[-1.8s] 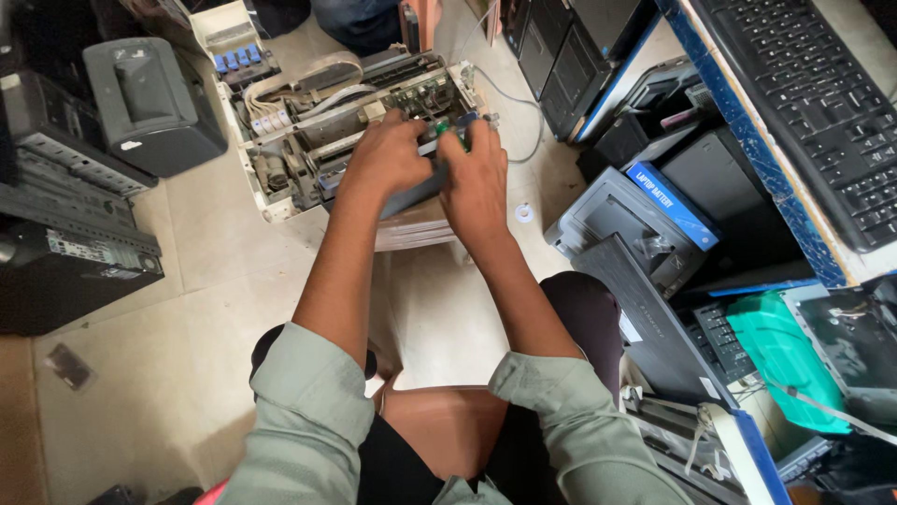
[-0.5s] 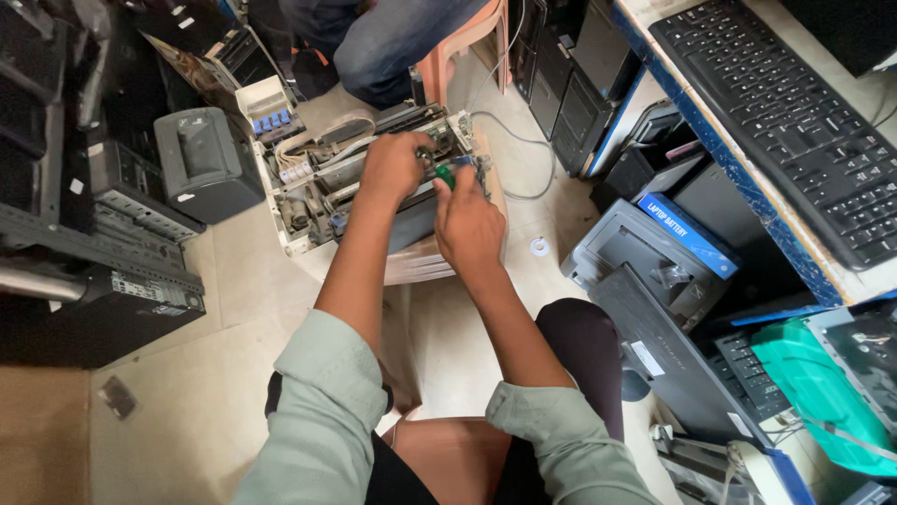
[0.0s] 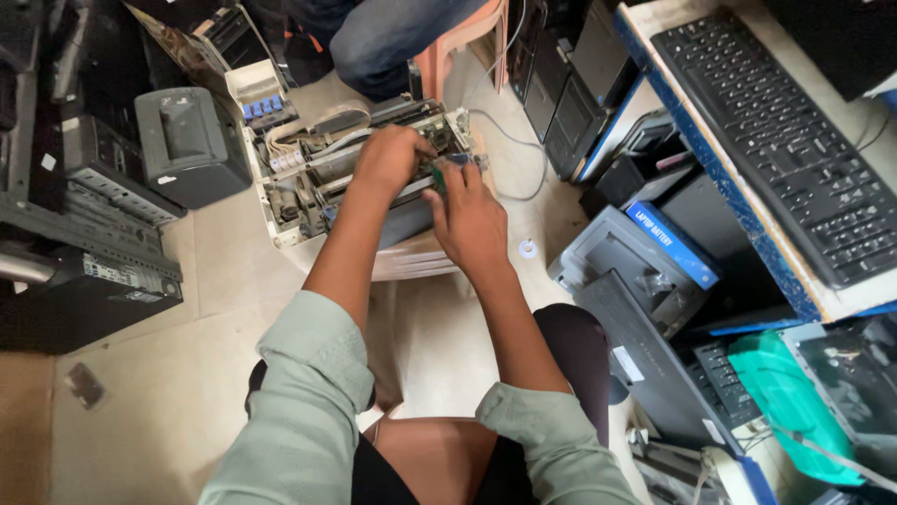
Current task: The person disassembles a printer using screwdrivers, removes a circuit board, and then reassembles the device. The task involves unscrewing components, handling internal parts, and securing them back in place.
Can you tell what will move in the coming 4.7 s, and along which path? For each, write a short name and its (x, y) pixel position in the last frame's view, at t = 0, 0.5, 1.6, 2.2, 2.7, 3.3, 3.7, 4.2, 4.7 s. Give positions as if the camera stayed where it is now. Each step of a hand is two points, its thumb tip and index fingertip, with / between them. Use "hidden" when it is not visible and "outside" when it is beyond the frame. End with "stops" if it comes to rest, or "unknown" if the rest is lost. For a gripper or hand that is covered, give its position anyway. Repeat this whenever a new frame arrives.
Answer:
green-handled screwdriver: (437, 174) (435, 163) (440, 173) (445, 176) (436, 176) (440, 169) (449, 157) (455, 166) (454, 167)
left hand: (422, 161)/(431, 153) (419, 159)/(429, 149) (431, 153)/(433, 153) (429, 154)/(431, 156) (426, 153)/(425, 155) (412, 153)/(412, 155) (413, 155)/(406, 158) (408, 142)/(405, 147) (403, 145)/(409, 148)
right hand: (439, 194)/(442, 173) (438, 201)/(439, 181) (433, 183)/(454, 183) (438, 182)/(464, 185) (427, 189)/(453, 179) (431, 180)/(456, 178) (461, 183)/(458, 164) (446, 172)/(471, 164) (451, 177)/(467, 162)

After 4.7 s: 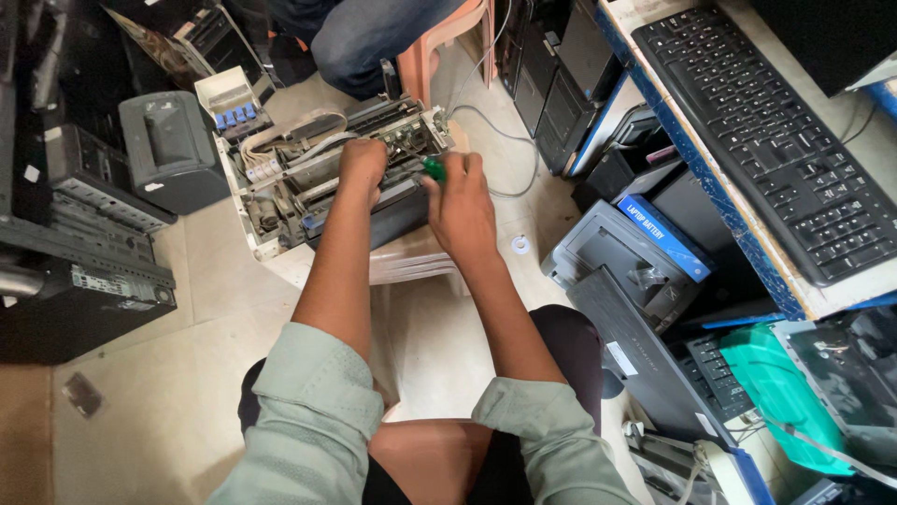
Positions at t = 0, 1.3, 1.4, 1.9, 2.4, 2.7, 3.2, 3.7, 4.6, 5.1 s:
left hand: (381, 145)/(387, 148) (373, 142)/(383, 139) (374, 142)/(386, 140) (379, 139)/(389, 139) (380, 141)/(389, 138) (384, 137)/(392, 136) (387, 137)/(394, 134) (381, 131)/(389, 130) stops
right hand: (431, 179)/(446, 162) (415, 167)/(422, 160) (411, 167)/(420, 152) (414, 157)/(435, 136) (420, 161)/(439, 151) (415, 161)/(438, 140) (422, 156)/(444, 148) (424, 163)/(434, 158) (421, 162)/(429, 152) (416, 159)/(430, 146)

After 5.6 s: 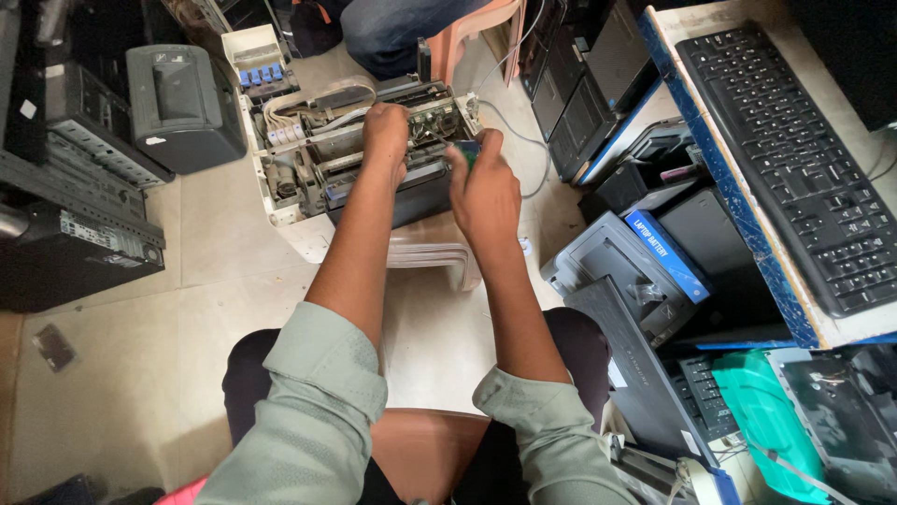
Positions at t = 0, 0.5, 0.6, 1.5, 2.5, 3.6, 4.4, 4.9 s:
green-handled screwdriver: (465, 150) (460, 151) (457, 148) hidden (487, 114) (503, 109) (542, 204) (505, 215)
left hand: (404, 109)/(411, 108) (405, 109)/(414, 107) (405, 108)/(413, 106) (404, 109)/(411, 108) (416, 114)/(422, 115) (422, 131)/(432, 129) (417, 87)/(415, 76) (792, 223)/(804, 204)
right hand: (458, 159)/(475, 139) (457, 159)/(467, 147) (463, 167)/(465, 150) (462, 176)/(452, 155) (485, 120)/(494, 88) (504, 107)/(534, 74) (542, 198)/(568, 189) (498, 218)/(520, 202)

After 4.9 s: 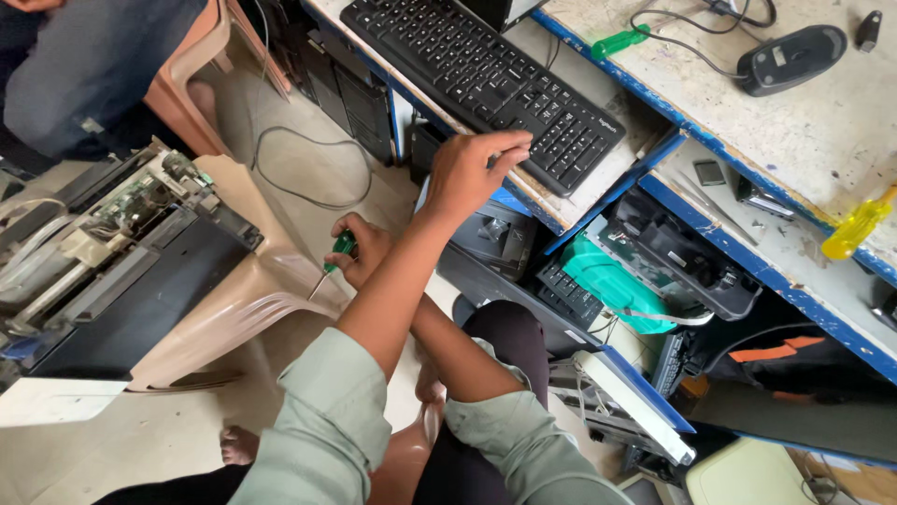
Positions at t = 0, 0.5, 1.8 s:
green-handled screwdriver: (338, 252) (383, 206) (236, 276)
left hand: (522, 150)/(522, 133) (232, 181)/(231, 169) (151, 232)/(194, 248)
right hand: (334, 258)/(345, 235) (400, 214)/(398, 218) (244, 280)/(249, 269)

